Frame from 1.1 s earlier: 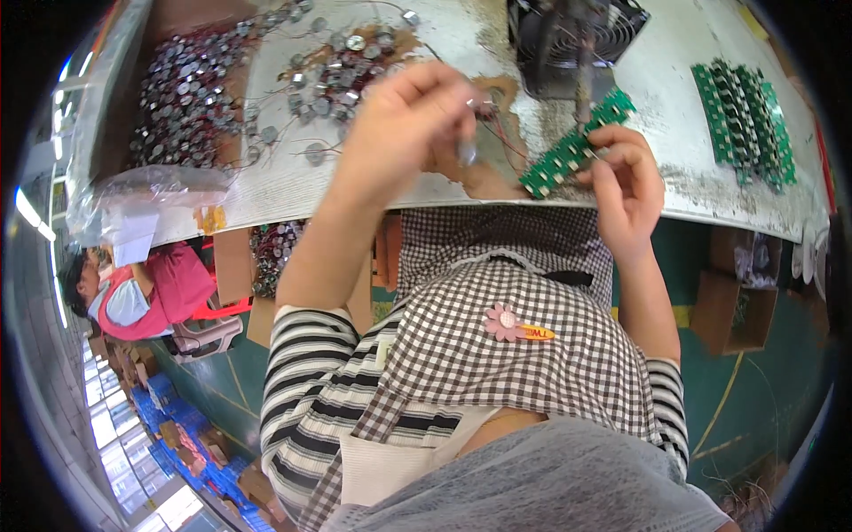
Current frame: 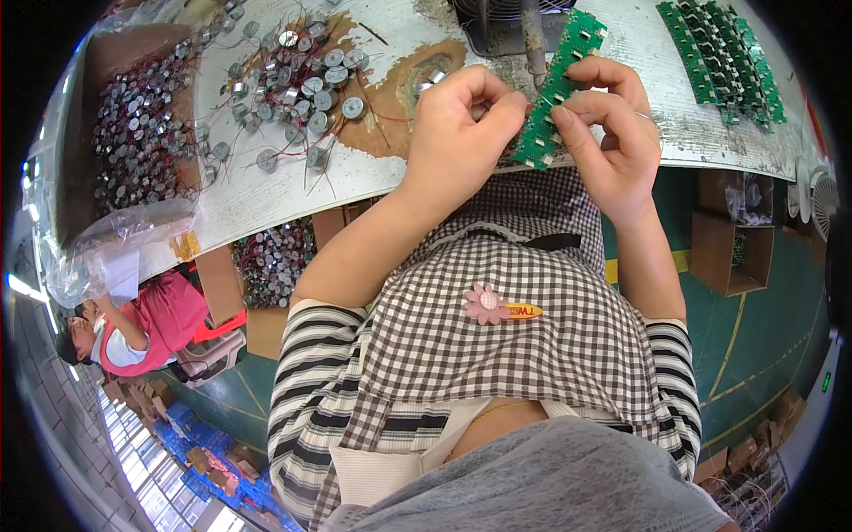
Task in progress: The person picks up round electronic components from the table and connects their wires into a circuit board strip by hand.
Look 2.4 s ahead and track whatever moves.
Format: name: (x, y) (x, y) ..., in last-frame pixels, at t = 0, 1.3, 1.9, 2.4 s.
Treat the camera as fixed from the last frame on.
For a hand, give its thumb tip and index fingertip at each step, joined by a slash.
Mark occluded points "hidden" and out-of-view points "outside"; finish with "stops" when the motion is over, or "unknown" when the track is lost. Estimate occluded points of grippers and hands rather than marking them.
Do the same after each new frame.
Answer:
left hand: (522, 99)/(513, 111) (525, 105)/(522, 106) (383, 8)/outside (283, 54)/(275, 46)
right hand: (559, 112)/(568, 107) (555, 103)/(562, 98) (592, 104)/(595, 109) (575, 102)/(582, 105)

